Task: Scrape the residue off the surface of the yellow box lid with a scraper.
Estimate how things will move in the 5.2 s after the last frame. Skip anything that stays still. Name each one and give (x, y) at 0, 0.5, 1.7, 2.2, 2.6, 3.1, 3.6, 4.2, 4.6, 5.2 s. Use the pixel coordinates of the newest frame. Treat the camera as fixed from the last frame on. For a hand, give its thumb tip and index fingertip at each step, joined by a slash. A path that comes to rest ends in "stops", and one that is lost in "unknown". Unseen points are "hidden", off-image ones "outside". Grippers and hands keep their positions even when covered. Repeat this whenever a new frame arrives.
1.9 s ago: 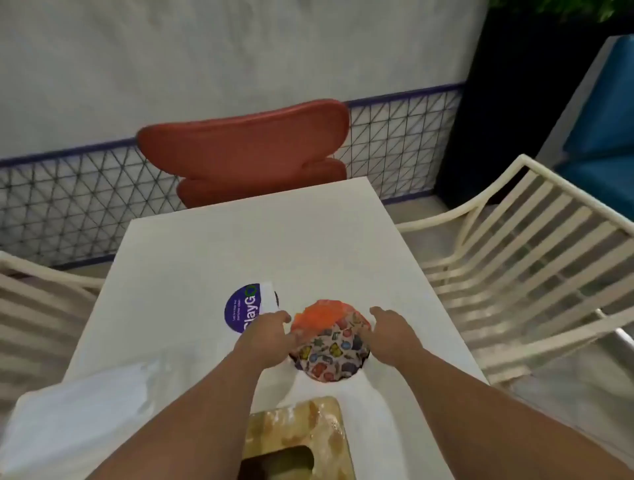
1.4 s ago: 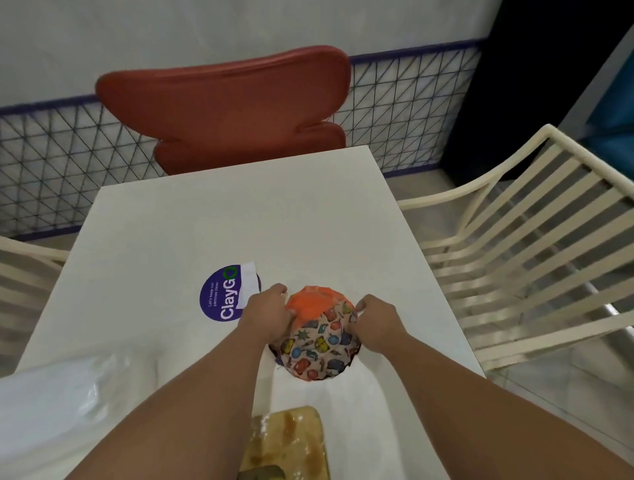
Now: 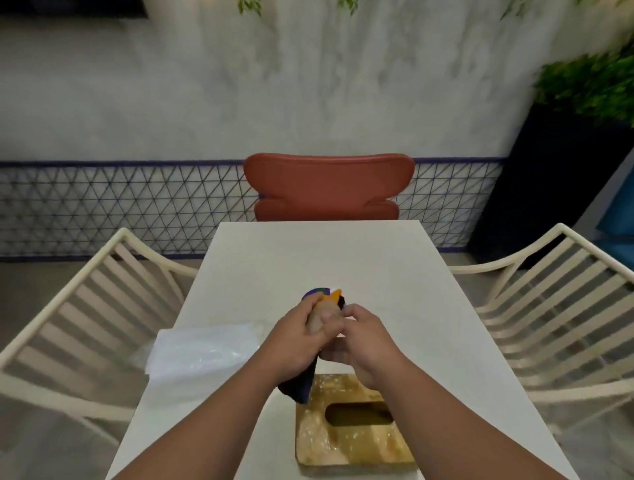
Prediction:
round patterned cloth pad with orange and black patches: (313, 341) (257, 408) (312, 373) (313, 375) (322, 380) (298, 379) (306, 383) (317, 378) (324, 391) (327, 398)
left hand: (341, 318)/(332, 297) (281, 377)/(285, 369) (320, 371)/(314, 366) (319, 376)/(315, 369) (332, 378)/(325, 375) (305, 379)/(302, 373) (313, 379)/(310, 372) (318, 375)/(314, 365) (326, 386)/(328, 380) (329, 390)/(331, 386)
right hand: (325, 321)/(327, 323) (355, 455)/(345, 357) (350, 468)/(341, 373) stops

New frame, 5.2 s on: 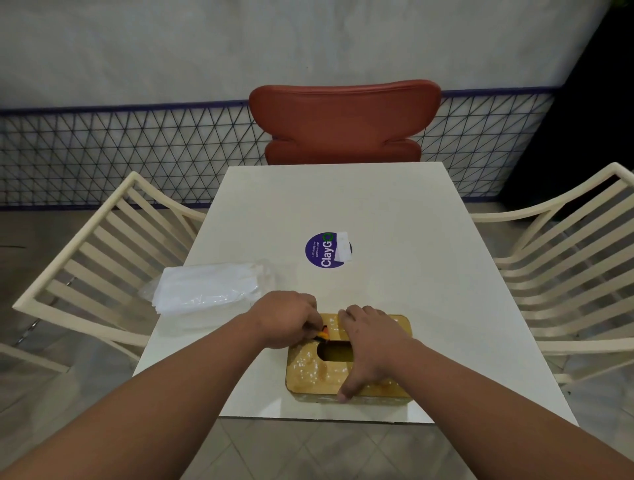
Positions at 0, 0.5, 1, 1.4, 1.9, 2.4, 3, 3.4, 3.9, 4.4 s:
round patterned cloth pad with orange and black patches: (320, 334) (301, 341) (299, 329) (307, 339) (312, 340) (295, 344) (295, 379) (293, 382) (308, 383) (334, 391)
left hand: (322, 325)/(326, 322) (299, 336)/(304, 332) (299, 326)/(301, 324) (310, 333)/(311, 328) (313, 334)/(314, 330) (300, 339)/(306, 332) (298, 373)/(304, 366) (294, 376)/(300, 367) (313, 373)/(317, 366) (339, 382)/(343, 373)

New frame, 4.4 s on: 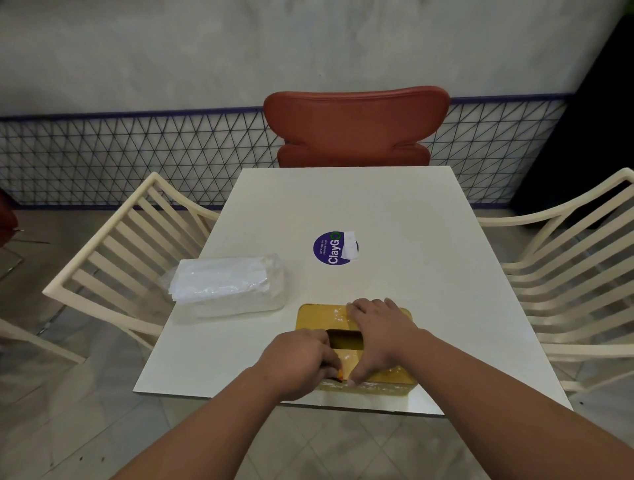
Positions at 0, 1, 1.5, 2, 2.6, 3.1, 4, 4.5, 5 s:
round patterned cloth pad with orange and black patches: (337, 375) (320, 360) (314, 351) (319, 370) (344, 358) (339, 361) (334, 359) (357, 359) (345, 367)
left hand: (341, 366)/(345, 360) (324, 353)/(324, 350) (320, 344)/(320, 340) (321, 364)/(326, 358) (349, 353)/(346, 348) (341, 357)/(343, 353) (339, 355)/(336, 354) (363, 351)/(361, 347) (348, 364)/(349, 360)
right hand: (346, 382)/(345, 303) (347, 382)/(346, 303) (347, 382)/(345, 303) (347, 381)/(345, 303) (368, 383)/(361, 303) stops

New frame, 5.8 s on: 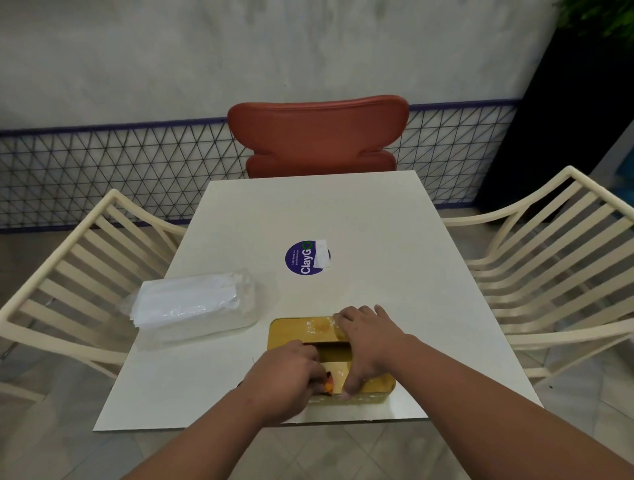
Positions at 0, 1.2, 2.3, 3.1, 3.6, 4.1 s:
round patterned cloth pad with orange and black patches: (327, 383) (318, 330) (297, 323) (315, 328) (306, 322) (312, 328)
left hand: (329, 377)/(331, 372) (319, 327)/(321, 321) (301, 317)/(302, 316) (318, 320)/(319, 318) (309, 316)/(309, 314) (317, 322)/(318, 318)

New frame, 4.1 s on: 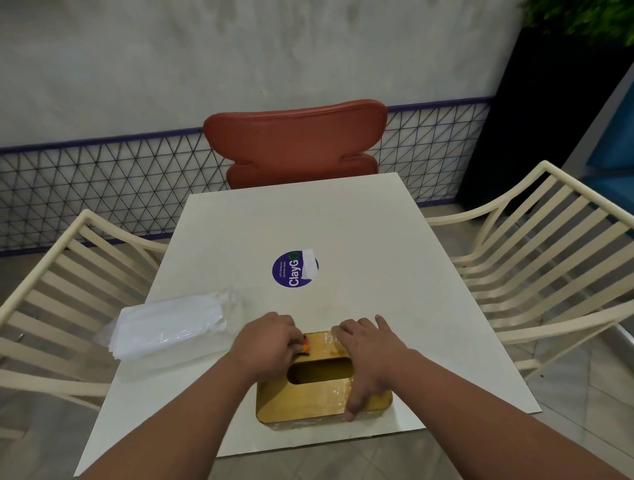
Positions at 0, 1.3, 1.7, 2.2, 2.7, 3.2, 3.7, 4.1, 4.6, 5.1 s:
round patterned cloth pad with orange and black patches: (303, 346) (322, 338) (328, 340) (305, 345) (278, 400) (321, 398) (338, 395) (343, 403) (349, 388) (346, 405)
left hand: (308, 340)/(309, 334) (328, 330)/(328, 325) (331, 329)/(334, 325) (308, 339)/(312, 333) (277, 397)/(286, 392) (325, 388)/(318, 392) (339, 389)/(338, 386) (344, 400)/(344, 400) (351, 381)/(351, 379) (347, 398)/(349, 395)
right hand: (345, 413)/(330, 324) (344, 411)/(333, 323) (344, 411)/(333, 324) (345, 414)/(334, 324) (343, 416)/(333, 326) (343, 415)/(332, 325) (362, 413)/(344, 326) stops

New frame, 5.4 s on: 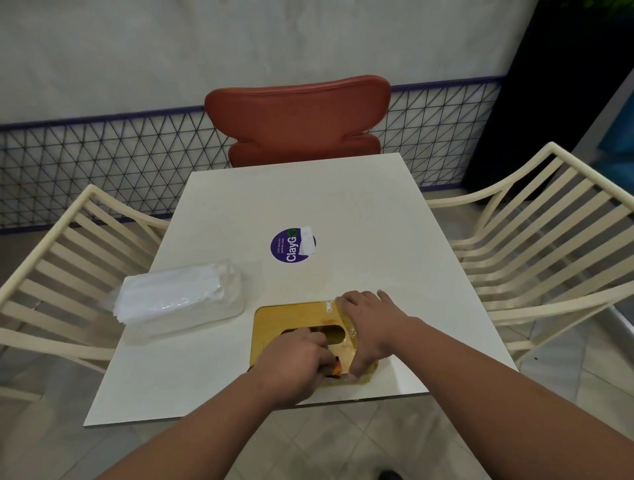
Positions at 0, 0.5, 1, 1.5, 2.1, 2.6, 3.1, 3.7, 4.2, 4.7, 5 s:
round patterned cloth pad with orange and black patches: (335, 368) (308, 314) (299, 310) (278, 317) (390, 303) (392, 316) (368, 319) (361, 315) (356, 319) (358, 328) (354, 327)
left hand: (336, 362)/(339, 361) (310, 307)/(312, 306) (304, 305)/(307, 304) (295, 266)/(299, 273) (349, 265)/(347, 275) (334, 372)/(316, 300) (332, 372)/(316, 298) (327, 378)/(313, 295) stops
right hand: (349, 376)/(336, 297) (351, 374)/(344, 291) (351, 373)/(344, 293) (316, 311)/(333, 260) (360, 287)/(367, 289) (372, 286)/(368, 294) (341, 294)/(340, 289) (340, 293)/(332, 287) (334, 293)/(327, 287) (328, 306)/(327, 301) (324, 303)/(326, 295)

